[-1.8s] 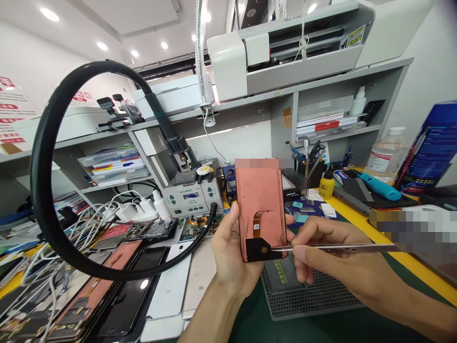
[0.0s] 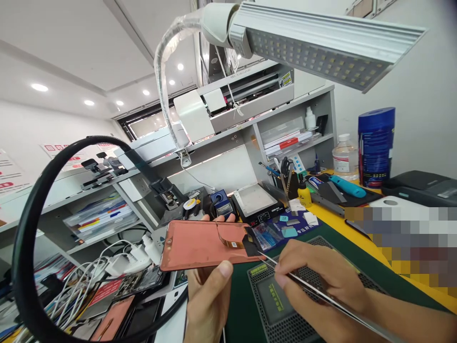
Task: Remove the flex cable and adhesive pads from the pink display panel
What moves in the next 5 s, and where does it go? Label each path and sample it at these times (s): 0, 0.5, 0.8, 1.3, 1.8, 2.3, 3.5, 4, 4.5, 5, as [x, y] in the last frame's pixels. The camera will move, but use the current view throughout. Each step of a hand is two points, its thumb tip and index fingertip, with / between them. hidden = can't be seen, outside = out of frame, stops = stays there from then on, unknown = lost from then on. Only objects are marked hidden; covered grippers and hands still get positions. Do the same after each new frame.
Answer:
pink display panel with flex cable: [211, 245] [212, 244] [216, 244] [218, 245] [219, 244] [218, 242] [253, 251] [259, 253] stops
perforated metal tweezers: [330, 300] [329, 302] [327, 301] [326, 303] [327, 302] [327, 292] [283, 252] [285, 257] [287, 262] [295, 259]
left hand: [220, 256]/[201, 221] [224, 255]/[201, 219] [227, 256]/[205, 219] [237, 255]/[211, 217] [240, 256]/[214, 219] [216, 247]/[217, 219] [238, 233]/[269, 236] [242, 236]/[273, 246] [244, 238]/[273, 251] [242, 255]/[267, 254]
right hand: [288, 278]/[285, 282] [288, 279]/[285, 286] [287, 279]/[282, 283] [288, 281]/[283, 285] [286, 279]/[282, 283] [279, 270]/[279, 277] [261, 253]/[270, 269] [262, 258]/[274, 275] [264, 264]/[280, 277] [268, 269]/[277, 279]

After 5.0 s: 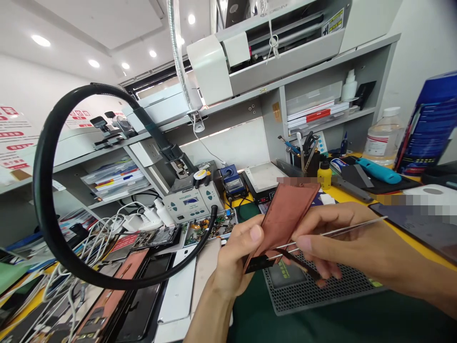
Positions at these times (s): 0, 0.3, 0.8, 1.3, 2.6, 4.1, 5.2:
pink display panel with flex cable: [281, 223] [297, 223] [309, 232] [274, 218] [241, 210] [241, 212] [246, 210]
perforated metal tweezers: [325, 234] [335, 247] [340, 254] [336, 240] [323, 231] [343, 273] [331, 227]
left hand: [264, 223]/[290, 225] [268, 248]/[292, 228] [279, 264]/[300, 232] [253, 226]/[285, 218] [219, 199]/[252, 190] [213, 201]/[263, 203] [224, 200]/[255, 190]
right hand: [292, 240]/[298, 251] [297, 265]/[296, 264] [295, 266]/[291, 276] [295, 247]/[301, 254] [293, 236]/[306, 245] [302, 273]/[306, 273] [289, 237]/[289, 233]

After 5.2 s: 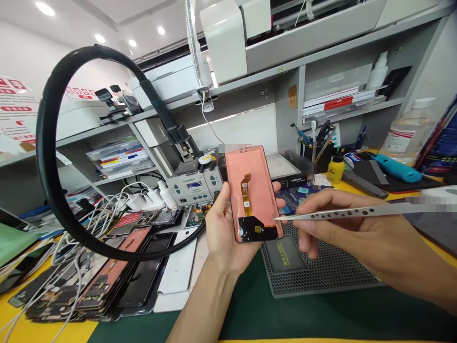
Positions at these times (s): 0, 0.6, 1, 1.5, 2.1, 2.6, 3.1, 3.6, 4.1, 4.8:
pink display panel with flex cable: [253, 193] [261, 200] [269, 202] [270, 200] [270, 204] [268, 210] stops
perforated metal tweezers: [350, 213] [330, 182] [318, 184] [315, 184] [323, 200] [322, 206] [322, 206] [321, 207] [321, 209] [317, 209]
left hand: [230, 182]/[264, 173] [245, 184]/[272, 184] [279, 202]/[278, 198] [283, 205]/[278, 198] [276, 213]/[282, 209] [276, 218]/[285, 213] [276, 219]/[286, 215] stops
right hand: [300, 221]/[299, 219] [300, 192]/[288, 194] [290, 193]/[290, 206] [290, 193]/[289, 201] [299, 212]/[297, 220] [301, 221]/[299, 232] [300, 220]/[300, 232] [300, 221]/[297, 231] stops

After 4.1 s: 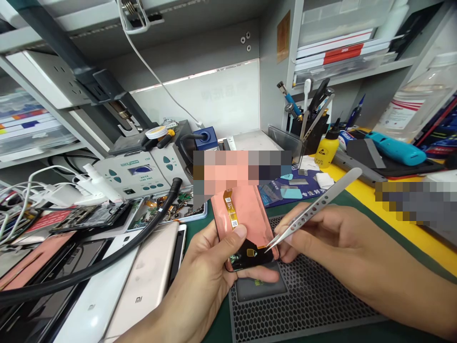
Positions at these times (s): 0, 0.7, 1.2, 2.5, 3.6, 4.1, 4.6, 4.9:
perforated metal tweezers: [314, 209] [310, 209] [322, 209] [326, 207] [320, 209] [318, 210] [312, 209] [314, 210]

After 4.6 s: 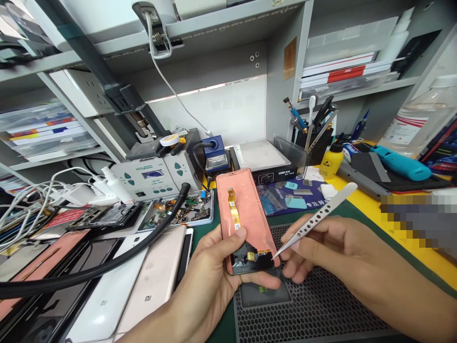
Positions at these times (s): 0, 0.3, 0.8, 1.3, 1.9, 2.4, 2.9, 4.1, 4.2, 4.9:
perforated metal tweezers: [316, 220] [317, 221] [320, 222] [319, 221] [318, 222] [319, 225] [313, 224] [304, 225] stops
left hand: [248, 227]/[267, 230] [248, 227]/[267, 231] [249, 225]/[267, 228] [247, 225]/[266, 231] [247, 225]/[264, 227] [245, 226]/[265, 236] [245, 224]/[262, 225] [245, 226]/[260, 222] [244, 224]/[259, 221] [245, 226]/[257, 225]
right hand: [285, 236]/[280, 251] [285, 234]/[278, 249] [286, 235]/[279, 247] [288, 237]/[281, 250] [283, 235]/[276, 246] [282, 234]/[278, 247] [282, 237]/[275, 250] [279, 240]/[275, 256] [278, 239]/[274, 256] [277, 242]/[276, 260]

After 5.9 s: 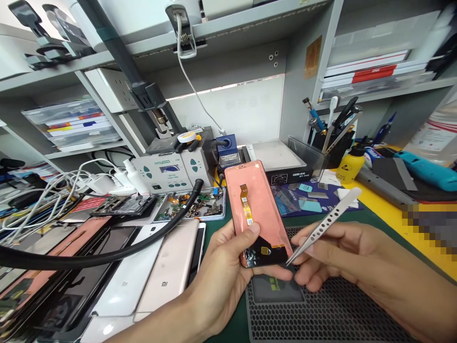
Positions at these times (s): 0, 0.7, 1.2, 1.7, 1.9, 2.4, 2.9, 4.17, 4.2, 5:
pink display panel with flex cable: [257, 212] [257, 212] [258, 213] [256, 212] [254, 213] [259, 207] [253, 187] [263, 199] [264, 199] [284, 200]
perforated metal tweezers: [324, 225] [325, 224] [327, 225] [327, 220] [326, 216] [328, 211] [343, 213] [375, 234] [377, 235] [389, 258]
left hand: [261, 223]/[279, 227] [262, 222]/[278, 227] [262, 222]/[277, 229] [259, 219]/[274, 222] [260, 221]/[272, 228] [275, 241]/[277, 233] [269, 225]/[265, 221] [278, 240]/[273, 229] [279, 241]/[275, 230] [266, 228]/[286, 234]
right hand: [293, 239]/[289, 250] [297, 240]/[295, 256] [296, 236]/[293, 256] [300, 234]/[297, 249] [301, 231]/[294, 242] [302, 228]/[295, 240] [313, 229]/[301, 242] [314, 225]/[302, 234] [313, 225]/[302, 236] [300, 234]/[298, 249]

